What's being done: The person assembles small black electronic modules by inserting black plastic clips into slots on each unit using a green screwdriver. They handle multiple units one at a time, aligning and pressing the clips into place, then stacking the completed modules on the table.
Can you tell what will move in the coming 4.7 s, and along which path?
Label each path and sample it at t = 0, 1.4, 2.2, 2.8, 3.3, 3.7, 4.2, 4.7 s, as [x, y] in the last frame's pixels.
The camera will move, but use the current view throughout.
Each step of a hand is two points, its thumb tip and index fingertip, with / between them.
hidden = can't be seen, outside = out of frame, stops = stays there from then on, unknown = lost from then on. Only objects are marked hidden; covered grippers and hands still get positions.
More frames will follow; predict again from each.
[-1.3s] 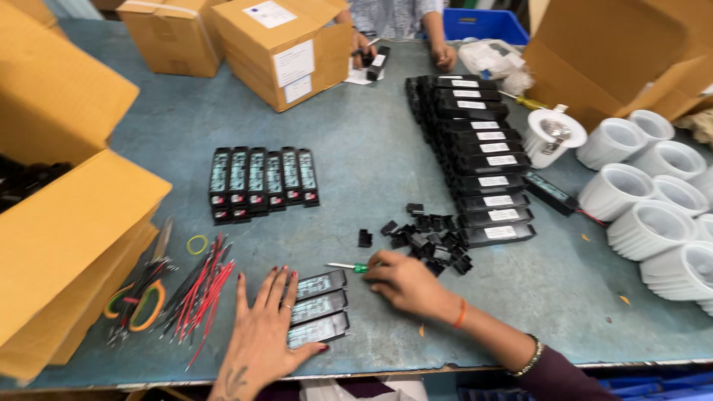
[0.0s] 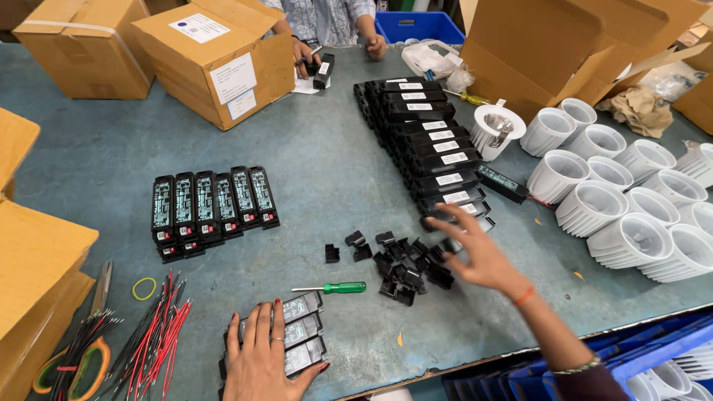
black electronic module: [450, 198] [430, 188] [419, 210] [426, 217] [457, 225] [385, 281] [349, 370] [296, 396]
black electronic module: [456, 212] [431, 217] [418, 225] [429, 231] [465, 229] [381, 309] outside outside
black electronic module: [461, 228] [430, 236] [422, 241] [430, 248] [474, 237] [390, 337] outside outside
left hand: [322, 366]/[275, 298] [322, 366]/[275, 298] [322, 364]/[275, 298] [323, 364]/[274, 300] [331, 338]/[295, 282] [371, 330]/[419, 306] outside/[340, 357] outside/[274, 388]
right hand: [442, 255]/[429, 220] [435, 251]/[453, 187] [426, 239]/[423, 207] [449, 263]/[426, 206] [473, 260]/[474, 205] [414, 304]/[376, 279] [379, 346]/[362, 369] outside/[323, 390]

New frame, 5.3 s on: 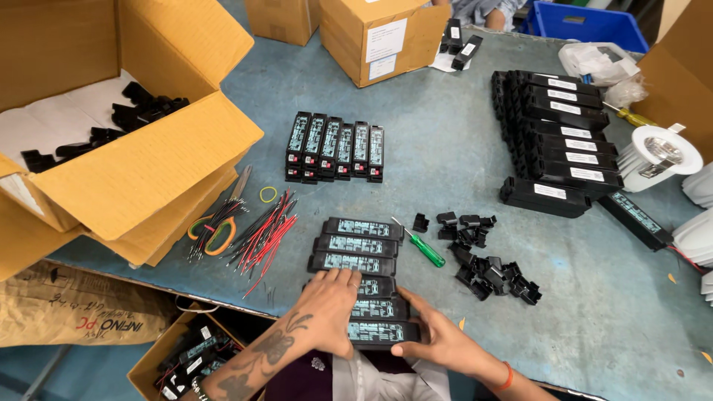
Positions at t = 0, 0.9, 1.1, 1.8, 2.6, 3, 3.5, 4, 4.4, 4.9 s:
black electronic module: [363, 228] [363, 228] [363, 228] [364, 204] [359, 207] stops
black electronic module: [356, 245] [356, 245] [356, 245] [357, 219] [356, 222] [350, 224] stops
black electronic module: [352, 263] [352, 263] [352, 263] [353, 234] [356, 241] [345, 242] stops
black electronic module: [363, 286] [355, 264] [355, 263] [351, 256] [347, 256] [340, 261] stops
black electronic module: [367, 309] [359, 290] [358, 289] [348, 283] stops
black electronic module: [372, 332] [363, 316] [361, 313] [347, 306] stops
left hand: [344, 349]/[353, 274] [366, 294]/[348, 237] [367, 286]/[350, 230] [339, 250]/[326, 217] [325, 251]/[326, 235] [319, 251]/[326, 237] [320, 255]/[328, 243] [310, 248]/[317, 238] [311, 253]/[316, 243] [309, 253]/[313, 243]
right hand: [391, 353]/[390, 287] [378, 330]/[384, 279] [373, 330]/[378, 283] [380, 220]/[385, 198] [378, 235]/[386, 205] [382, 236]/[391, 207] [384, 241]/[392, 208] [374, 234]/[381, 203] [368, 238]/[373, 206] [368, 241]/[374, 210]

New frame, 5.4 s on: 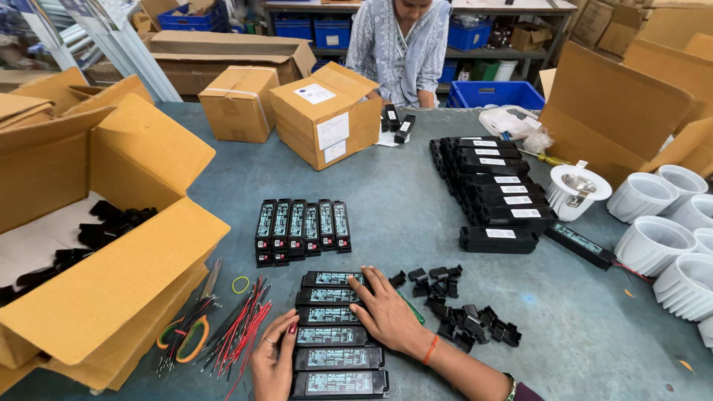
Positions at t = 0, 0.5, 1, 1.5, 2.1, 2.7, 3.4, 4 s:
left hand: [292, 328]/[296, 318] [285, 329]/[289, 313] [283, 331]/[288, 315] [282, 329]/[289, 316] outside [331, 391]/[331, 383] [318, 398]/[312, 384] outside

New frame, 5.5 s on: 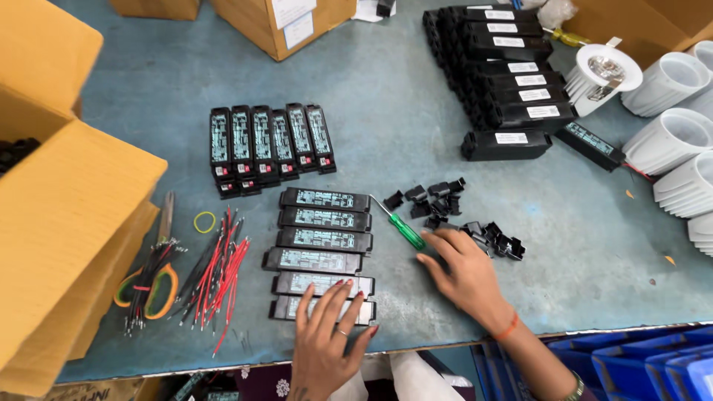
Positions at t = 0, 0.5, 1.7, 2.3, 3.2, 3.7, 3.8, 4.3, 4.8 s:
green screwdriver: [400, 225] [442, 245] [407, 310] [407, 297] [412, 283] [407, 274] [407, 275] [439, 259] [426, 275]
black electronic module: [323, 311] [328, 297] [327, 307] stops
black plastic clip: hidden [370, 304] [370, 304] [370, 304] [429, 236] stops
left hand: [370, 327]/[359, 294] [372, 318]/[361, 290] [365, 321]/[358, 292] [380, 320]/[361, 289] [383, 293]/[370, 258] [380, 287]/[370, 265] [380, 288]/[369, 267] [373, 280]/[359, 259] [380, 282]/[366, 259]
right hand: [421, 258]/[425, 234] [462, 258]/[456, 242] [414, 321]/[389, 302] [417, 307]/[398, 291] [420, 294]/[401, 276] [413, 281]/[387, 270] [420, 285]/[389, 271] [464, 267]/[427, 247] [444, 290]/[414, 271]

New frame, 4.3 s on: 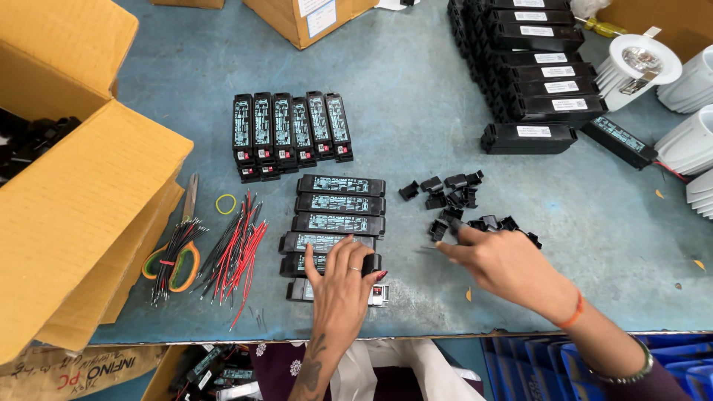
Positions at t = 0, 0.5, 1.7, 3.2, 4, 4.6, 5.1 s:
green screwdriver: [448, 252] [435, 268] hidden [401, 239] [427, 241] [451, 231] [404, 297]
black electronic module: [330, 264] [333, 267] [314, 271] stops
black plastic clip: [373, 263] [373, 263] [360, 269] [385, 265] stops
black plastic clip: hidden hidden hidden [366, 241] [371, 248] [379, 234] [452, 258]
left hand: [380, 271]/[367, 251] [388, 274]/[374, 251] [372, 282]/[365, 253] [365, 264]/[363, 239] [377, 258]/[368, 235] [396, 245]/[377, 222] [362, 252]/[350, 215]
right hand: [472, 260]/[435, 239] [451, 283]/[421, 263] [377, 280]/[389, 277] [406, 250]/[385, 237] [439, 252]/[411, 237] [472, 245]/[448, 223] [403, 305]/[402, 290]

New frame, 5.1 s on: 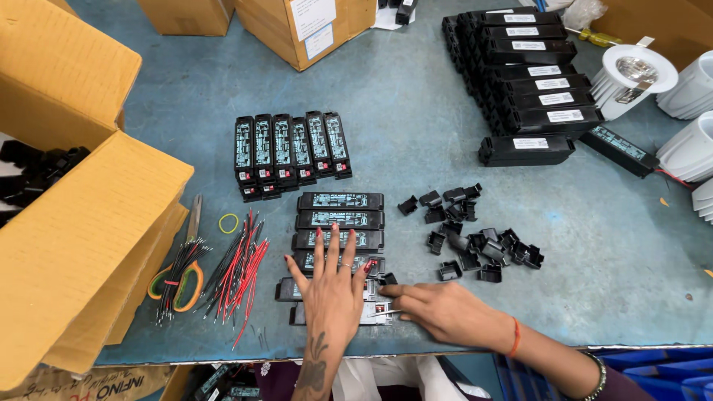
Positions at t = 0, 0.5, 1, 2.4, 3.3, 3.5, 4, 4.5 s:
green screwdriver: [403, 311] [431, 258] [410, 243] [421, 220] [401, 212] [414, 210] [450, 203] [415, 197]
black plastic clip: [388, 281] [420, 227] [420, 227] hidden hidden hidden hidden hidden
left hand: [361, 267]/[349, 231] [362, 264]/[357, 226] [385, 257]/[376, 221] [409, 241]/[384, 199] [379, 242]/[365, 206] [380, 240]/[366, 205] [388, 235]/[389, 207] [389, 228]/[357, 183]
right hand: [402, 319]/[401, 304] [441, 271]/[432, 256] [423, 254]/[405, 235] [437, 228]/[419, 215] [421, 218]/[395, 213] [404, 220]/[409, 217] [463, 216]/[440, 205] [424, 201]/[405, 192]

